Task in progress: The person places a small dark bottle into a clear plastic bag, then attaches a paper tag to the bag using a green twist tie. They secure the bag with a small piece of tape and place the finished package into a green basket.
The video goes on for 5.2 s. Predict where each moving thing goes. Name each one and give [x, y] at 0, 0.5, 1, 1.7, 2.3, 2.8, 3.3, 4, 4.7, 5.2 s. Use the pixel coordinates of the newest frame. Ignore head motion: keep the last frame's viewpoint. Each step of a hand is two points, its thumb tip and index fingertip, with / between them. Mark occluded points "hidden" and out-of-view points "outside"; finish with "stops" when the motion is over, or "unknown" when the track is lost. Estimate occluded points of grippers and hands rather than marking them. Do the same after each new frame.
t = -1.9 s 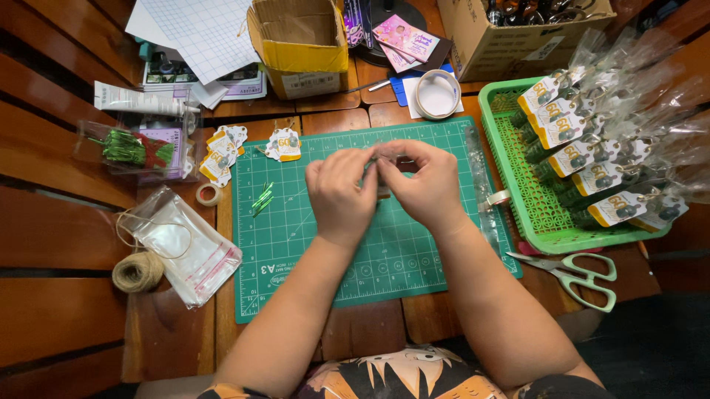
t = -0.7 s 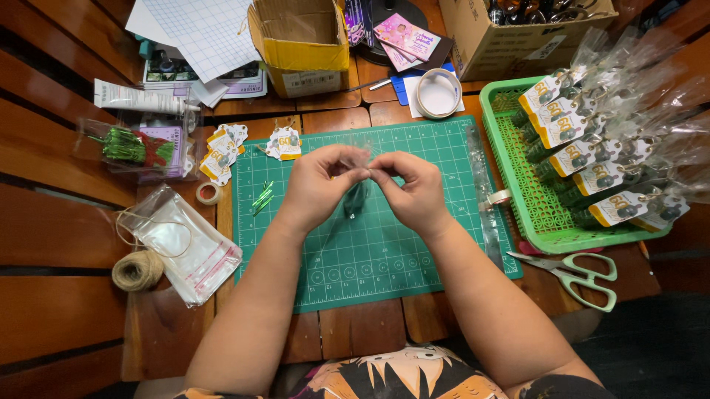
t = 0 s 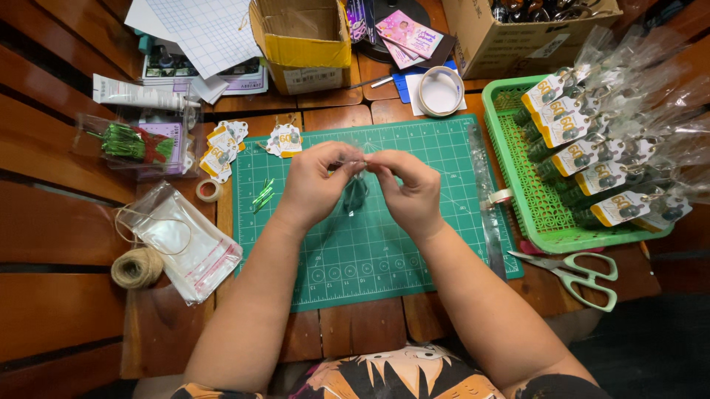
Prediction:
small dark bottle in clear bag with tag and twist tie: [355, 188] [356, 189] [355, 186] [355, 187] [355, 188] [356, 188] [357, 190] [369, 186] [364, 187] [363, 189]
left hand: [362, 163]/[363, 160] [361, 163]/[363, 161] [356, 159]/[356, 160] [357, 160]/[359, 160] [359, 161]/[360, 158] [359, 161]/[359, 160] [361, 157]/[360, 164] [361, 154]/[362, 159] [363, 158]/[365, 163] [361, 164]/[359, 141]
right hand: [377, 162]/[370, 161] [374, 158]/[370, 163] [366, 166]/[367, 159] [362, 162]/[363, 165] [367, 161]/[364, 165] [366, 156]/[367, 165] [369, 160]/[370, 166] [381, 155]/[378, 152] [379, 148]/[374, 160] [376, 154]/[373, 164]

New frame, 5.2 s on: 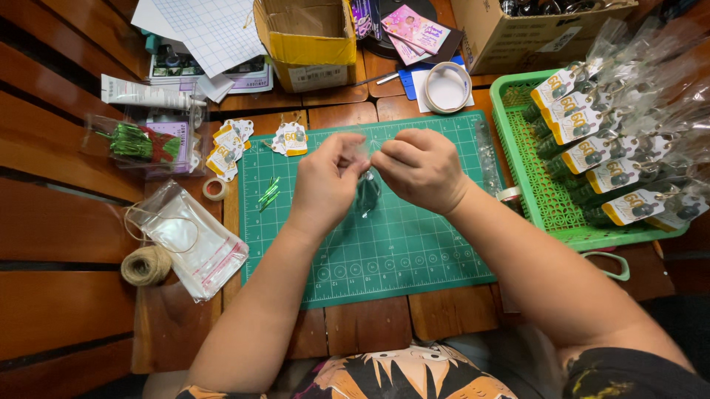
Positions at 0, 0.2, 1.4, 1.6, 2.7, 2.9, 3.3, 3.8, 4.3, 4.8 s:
left hand: [365, 161]/[363, 138] [365, 161]/[364, 141] [376, 155]/[377, 153] [368, 154]/[367, 150] [371, 161]/[372, 151] [377, 162]/[379, 159] [375, 165]/[373, 162] [376, 166]/[373, 165] [378, 164]/[376, 161] [375, 163]/[370, 161]
right hand: [380, 151]/[378, 162] [377, 158]/[380, 162] [380, 155]/[398, 156] [385, 143]/[386, 139] [378, 153]/[376, 156] [382, 155]/[384, 158] [382, 163]/[380, 154] [381, 164]/[383, 162] [386, 166]/[385, 166] [388, 167]/[382, 161]

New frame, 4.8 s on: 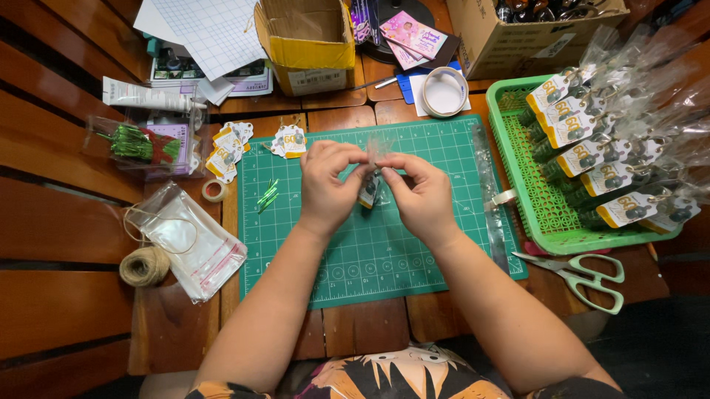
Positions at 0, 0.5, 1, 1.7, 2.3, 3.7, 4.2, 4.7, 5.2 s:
left hand: [373, 165]/[368, 163] [373, 162]/[371, 160] [373, 157]/[371, 158] [374, 159]/[374, 157] [379, 161]/[377, 160] [374, 158]/[375, 155] [369, 156]/[376, 149] [384, 174]/[382, 152] [395, 188]/[358, 161]
right hand: [385, 169]/[379, 163] [383, 170]/[383, 163] [385, 159]/[382, 153] [386, 159]/[386, 158] [388, 160]/[388, 166] [381, 156]/[386, 156] [380, 152]/[384, 155] [387, 152]/[387, 158] [384, 164]/[387, 162]

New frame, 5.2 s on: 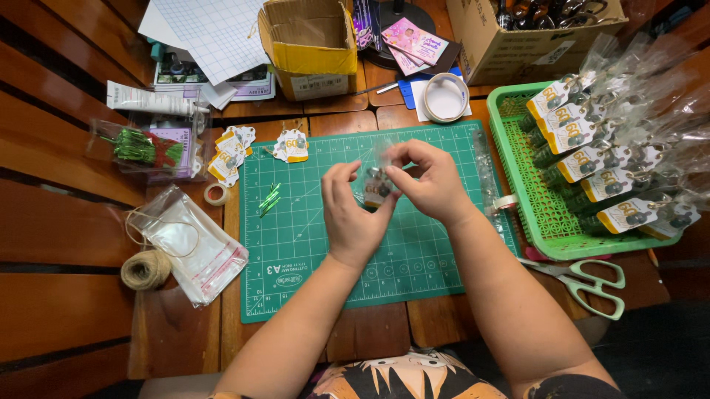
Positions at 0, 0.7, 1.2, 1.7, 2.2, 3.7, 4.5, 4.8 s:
small dark bottle in clear bag with tag and twist tie: [376, 185] [379, 190] [377, 189] [372, 184] [364, 170] [374, 177] stops
left hand: [397, 191]/[361, 165] [399, 196]/[371, 177] [407, 226]/[350, 163] [382, 208]/[376, 183] [375, 195]/[364, 168] [355, 197]/[353, 179] [339, 193]/[336, 193] [331, 192]/[336, 197]
right hand: [387, 168]/[390, 166] [381, 163]/[383, 163] [381, 165]/[386, 163] [404, 195]/[395, 177] [380, 190]/[378, 184] [389, 195]/[389, 177] [395, 189]/[394, 185] [460, 275]/[455, 265]

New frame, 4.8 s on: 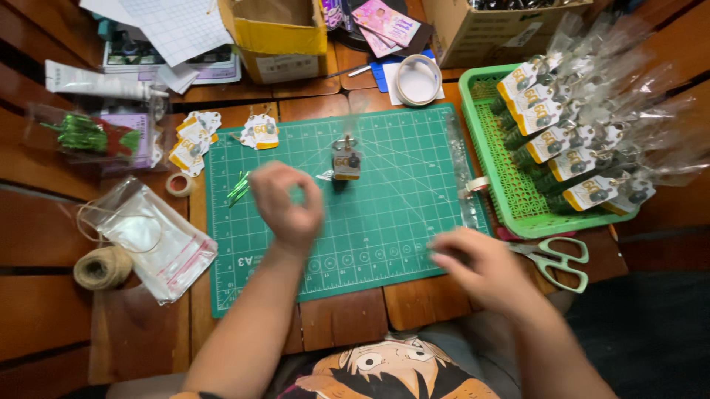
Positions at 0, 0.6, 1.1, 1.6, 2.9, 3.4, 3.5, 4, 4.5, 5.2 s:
pale green-handled scissors: [544, 255] [539, 253] [545, 276] [557, 272] [510, 227] [509, 225] [508, 225] [443, 240] [448, 245] [448, 245]
small roll of clear tape: [477, 184] [478, 182] [471, 177] [473, 185] [473, 185] [474, 187] [471, 188] [440, 165] [459, 173] [468, 172]
left hand: [301, 177]/[306, 182] [487, 188]/[485, 178] [480, 184]/[477, 181] [477, 171]/[486, 174] [483, 178]/[480, 185] [482, 179]/[479, 185] [478, 180]/[476, 185] [441, 153]/[450, 162] [459, 162]/[468, 173] [487, 161]/[492, 161]
right hand: [434, 258]/[429, 248] [559, 280]/[554, 253] [563, 305]/[557, 275] [548, 295]/[548, 260] [501, 226]/[505, 229] [500, 224]/[506, 227] [498, 227]/[504, 227] [441, 257]/[451, 236] [476, 175]/[471, 168] [495, 159]/[494, 159]

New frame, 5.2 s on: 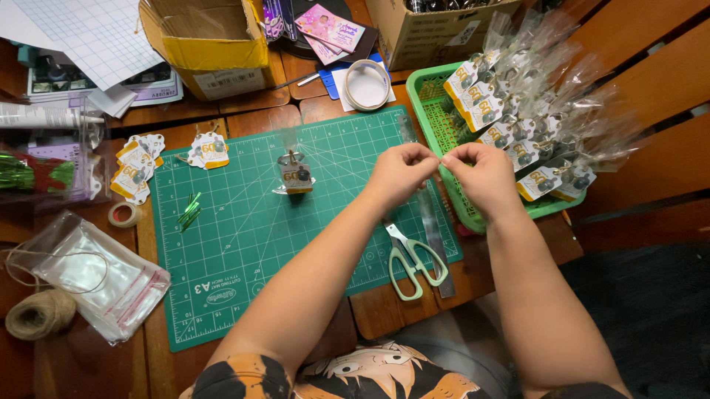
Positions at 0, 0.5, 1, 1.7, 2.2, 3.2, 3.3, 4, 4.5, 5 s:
pale green-handled scissors: [407, 250] [407, 250] [407, 250] [407, 250] [407, 250] [476, 222] [472, 218] [465, 210] [458, 225] [386, 248]
small roll of clear tape: [418, 175] [425, 174] hidden hidden hidden hidden hidden hidden hidden [386, 174]
left hand: [434, 164]/[439, 163] [428, 167]/[428, 175] [428, 169]/[427, 178] [426, 169]/[424, 180] [427, 169]/[428, 177] [434, 169]/[432, 179] [434, 170]/[432, 179] [433, 168]/[433, 176] [409, 158]/[414, 166] [375, 143]/[400, 168]
right hand: [444, 160]/[444, 160] [450, 160]/[450, 161] [448, 163]/[451, 164] [448, 160]/[452, 158] [417, 253]/[422, 248] [483, 226]/[473, 229] [479, 220]/[471, 228] [466, 212]/[465, 222] [450, 239]/[451, 231] [388, 243]/[392, 228]

